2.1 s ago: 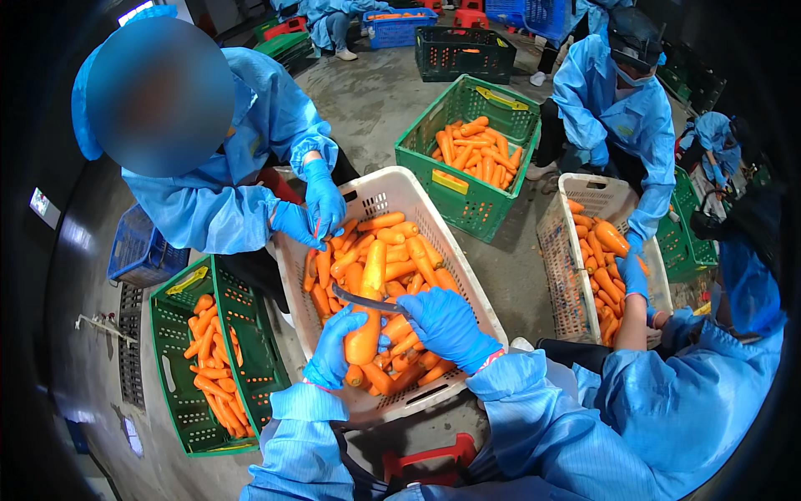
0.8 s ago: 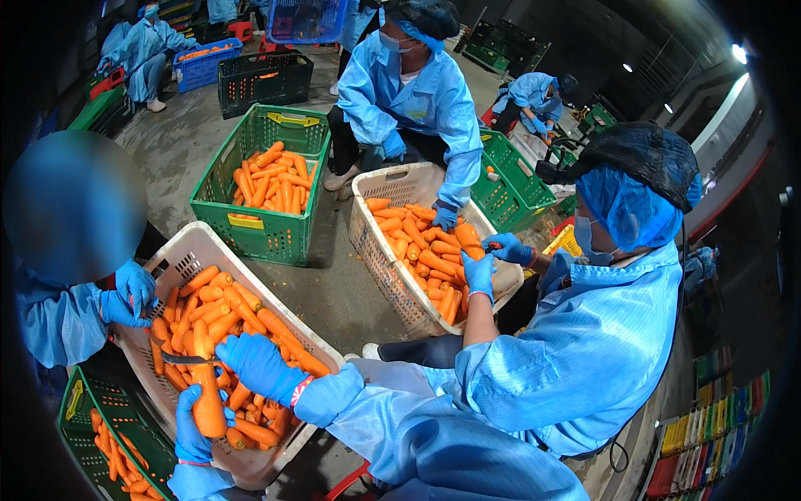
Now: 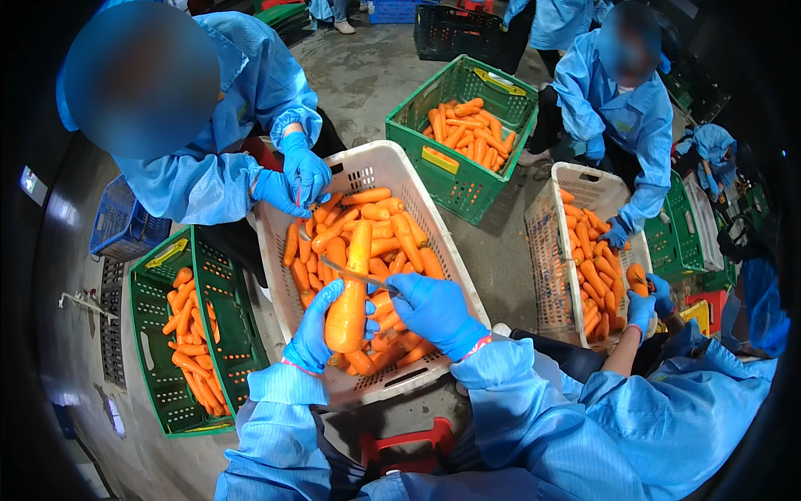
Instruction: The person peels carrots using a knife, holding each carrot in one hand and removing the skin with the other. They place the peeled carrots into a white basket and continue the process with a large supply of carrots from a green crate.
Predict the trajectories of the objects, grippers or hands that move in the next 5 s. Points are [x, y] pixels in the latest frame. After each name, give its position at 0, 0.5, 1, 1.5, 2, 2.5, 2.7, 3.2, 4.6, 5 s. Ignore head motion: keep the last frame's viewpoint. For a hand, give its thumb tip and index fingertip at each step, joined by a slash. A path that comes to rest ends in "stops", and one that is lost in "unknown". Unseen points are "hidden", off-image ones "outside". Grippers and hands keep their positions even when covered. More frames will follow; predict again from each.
curved peeling knife: [369, 279] [363, 281] [362, 282] [392, 232] [390, 244] [385, 260] [385, 264] [367, 269] [401, 254] [404, 252]
large tapered carrot: [352, 291] [353, 294] [347, 296] [358, 301] [368, 308] [371, 307] [371, 306] [366, 306] [387, 278] [391, 279]
left hand: [332, 280]/[365, 290] [333, 284]/[366, 292] [327, 282]/[365, 293] [343, 288]/[379, 295] [362, 298]/[384, 298] [364, 310]/[379, 303] [365, 311]/[378, 303] [360, 312]/[375, 302] [397, 302]/[371, 276] [401, 305]/[379, 278]
right hand: [396, 296]/[393, 285] [393, 293]/[392, 287] [384, 295]/[385, 289] [406, 265]/[404, 266] [410, 270]/[410, 279] [393, 290]/[401, 285] [384, 296]/[393, 287] [379, 299]/[385, 301] [393, 287]/[407, 285] [402, 283]/[414, 283]

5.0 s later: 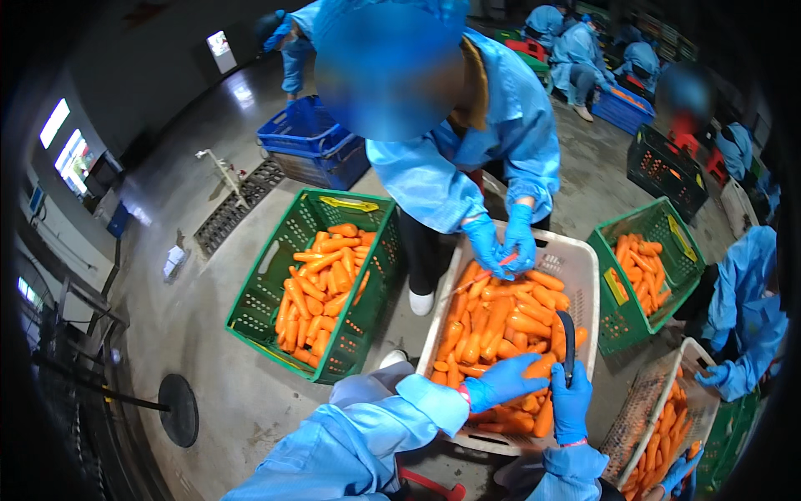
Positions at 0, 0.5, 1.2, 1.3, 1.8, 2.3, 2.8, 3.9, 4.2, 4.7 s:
curved peeling knife: [569, 346] [582, 339] [555, 346] [552, 345] [543, 348] [537, 348] [564, 343] [580, 333] [577, 334] [571, 342]
large tapered carrot: [548, 361] [533, 354] [529, 361] [529, 363] [528, 364] [525, 365] [521, 355] [521, 362] [514, 349] [500, 339]
left hand: [546, 384]/[535, 354] [532, 358]/[540, 356] [529, 367]/[534, 363] [529, 371]/[533, 368] [526, 375]/[531, 367] [525, 375]/[531, 364] [526, 359]/[529, 351] [514, 346]/[541, 364] [505, 333]/[535, 351] [497, 314]/[525, 331]
right hand: [554, 368]/[560, 373] [568, 362]/[574, 358] [552, 365]/[553, 369] [549, 366]/[550, 369] [541, 367]/[539, 371] [541, 364]/[528, 380] [558, 363]/[547, 377] [577, 356]/[566, 363] [572, 354]/[561, 364] [556, 359]/[557, 361]

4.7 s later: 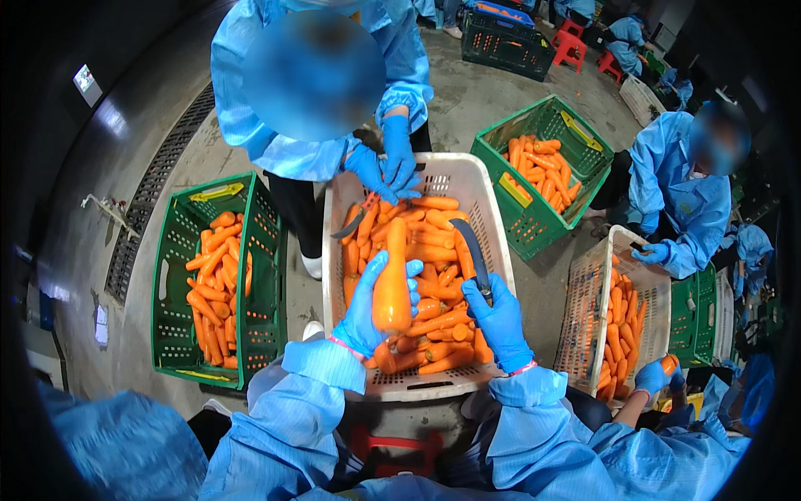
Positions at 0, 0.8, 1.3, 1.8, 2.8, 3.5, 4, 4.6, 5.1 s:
curved peeling knife: [478, 261] [467, 277] [458, 278] [448, 275] [476, 268] [495, 262] [495, 289] [487, 287] [452, 283]
large tapered carrot: [393, 281] [435, 284] [436, 293] [430, 293] [460, 322] [418, 303] [415, 290] [420, 279] [421, 283]
left hand: [380, 254]/[419, 263] [437, 308]/[422, 287] [434, 316]/[418, 296] [430, 317]/[422, 304] [447, 328]/[447, 280] [416, 288]/[430, 312] [418, 287]/[428, 302] [432, 296]/[417, 282] [428, 303]/[413, 281]
right hand: [466, 284]/[470, 286] [468, 293]/[475, 266] [473, 290]/[477, 272] [471, 289]/[475, 286] [473, 276]/[447, 273] [472, 274]/[466, 266] [486, 277]/[471, 276] [479, 286]/[462, 281] [468, 305]/[472, 294]

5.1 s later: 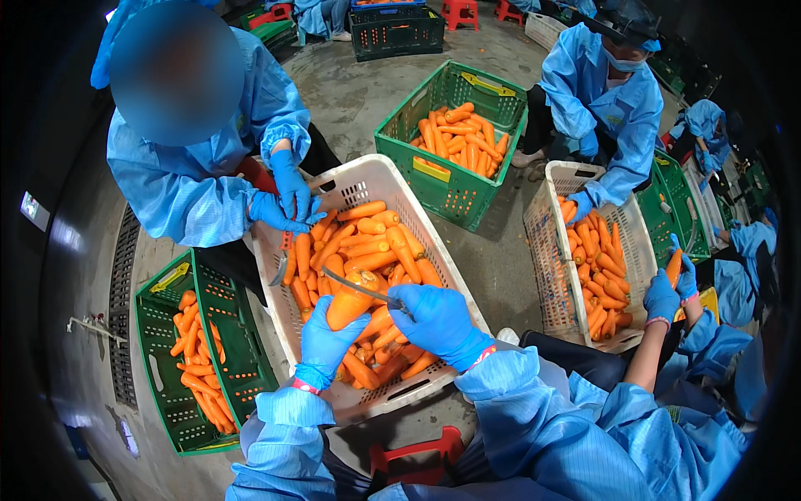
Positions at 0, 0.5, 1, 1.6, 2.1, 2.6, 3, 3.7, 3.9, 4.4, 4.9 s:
curved peeling knife: [373, 294] [374, 298] [370, 297] [415, 308] [426, 306] [409, 301] [394, 304] [391, 296] [427, 293] [433, 289] [468, 277]
large tapered carrot: [349, 303] [357, 309] [357, 316] [373, 342] [347, 347] [162, 336] hidden hidden hidden hidden hidden
left hand: [364, 319]/[344, 303] [371, 326]/[355, 311] [369, 334]/[357, 321] [384, 365]/[370, 333] [349, 323]/[367, 340] [188, 343]/[203, 320] outside outside [440, 431]/[449, 419] [384, 367]/[371, 358] [388, 309]/[383, 292]
right hand: [397, 309]/[396, 298] [398, 307]/[397, 298] [396, 307]/[398, 301] [432, 312]/[437, 310] [428, 315]/[438, 311] [413, 317]/[423, 308] [398, 312]/[409, 303] [411, 310]/[411, 301] [445, 308]/[443, 300] [448, 306]/[453, 301] [468, 299]/[475, 288]

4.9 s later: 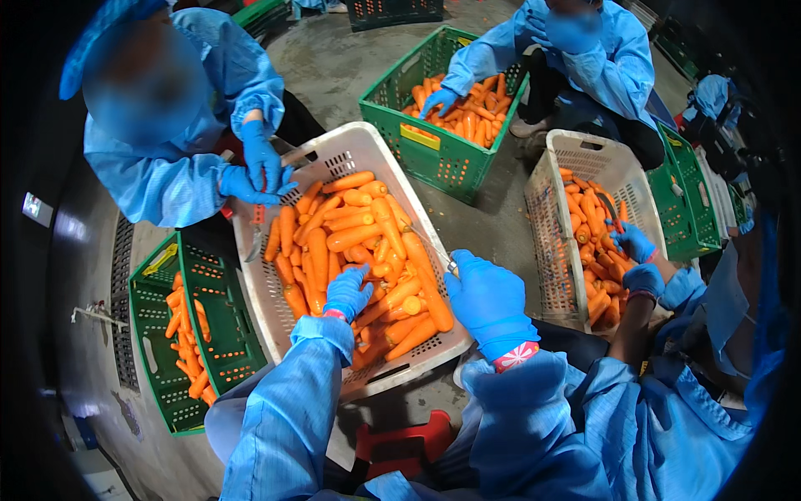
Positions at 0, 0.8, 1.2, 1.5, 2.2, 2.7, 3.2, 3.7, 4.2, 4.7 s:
curved peeling knife: [447, 254] [419, 238] [402, 227] [395, 233] [374, 242] [325, 312] [319, 308] [415, 212] [383, 226] [355, 240]
large thick carrot: hidden hidden [342, 275] [323, 273] [302, 279] [293, 282] [291, 277] [271, 280] [277, 279] [279, 280]
left hand: [370, 286]/[366, 268] [329, 289]/[323, 276] [271, 279]/[293, 269] [241, 270]/[281, 250] [274, 269]/[323, 256] [264, 269]/[298, 258] [261, 267]/[294, 261] [252, 268]/[289, 257] [258, 270]/[294, 259] [259, 270]/[294, 259]
right hand: [446, 279]/[455, 268] [397, 270]/[398, 270] [399, 249]/[402, 242] [389, 248]/[378, 256] [368, 267]/[364, 250] [350, 317]/[341, 302] [340, 318]/[335, 305] [405, 231]/[410, 222] [377, 244]/[385, 229] [383, 251]/[384, 228]

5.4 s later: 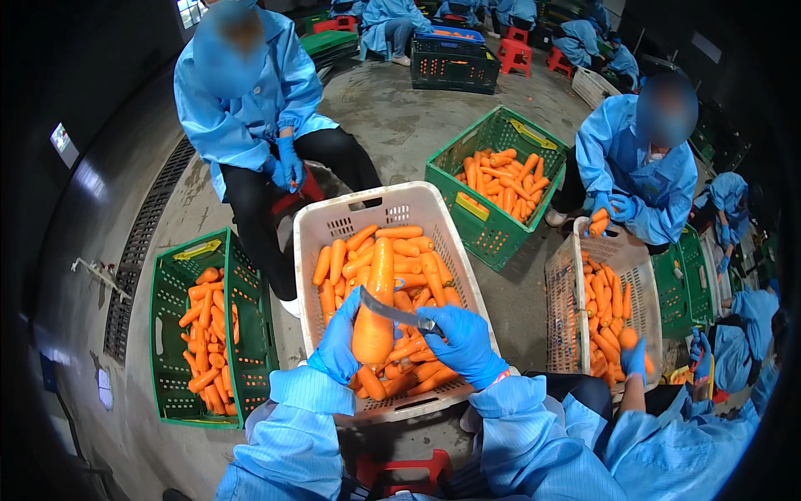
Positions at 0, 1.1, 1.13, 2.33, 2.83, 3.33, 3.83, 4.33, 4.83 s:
curved peeling knife: [404, 318] [393, 323] [392, 323] [395, 322] [415, 293] [418, 305] [413, 309] [408, 310] [402, 306]
large thick carrot: [377, 304] [381, 311] [379, 311] [384, 317] [391, 320] stops
left hand: [356, 288]/[387, 290] [358, 291]/[385, 297] [358, 291]/[385, 298] [363, 298]/[391, 309] [373, 302]/[399, 313] [383, 306]/[408, 316] [382, 301]/[408, 318] [379, 306]/[402, 317] [376, 305]/[394, 307]
right hand: [425, 330]/[422, 313] [414, 334]/[415, 329] [415, 333]/[416, 329] [412, 336]/[414, 323] [429, 316]/[419, 330] [420, 323]/[415, 325] [410, 332]/[417, 324] [405, 334]/[406, 335] [404, 331]/[395, 346]

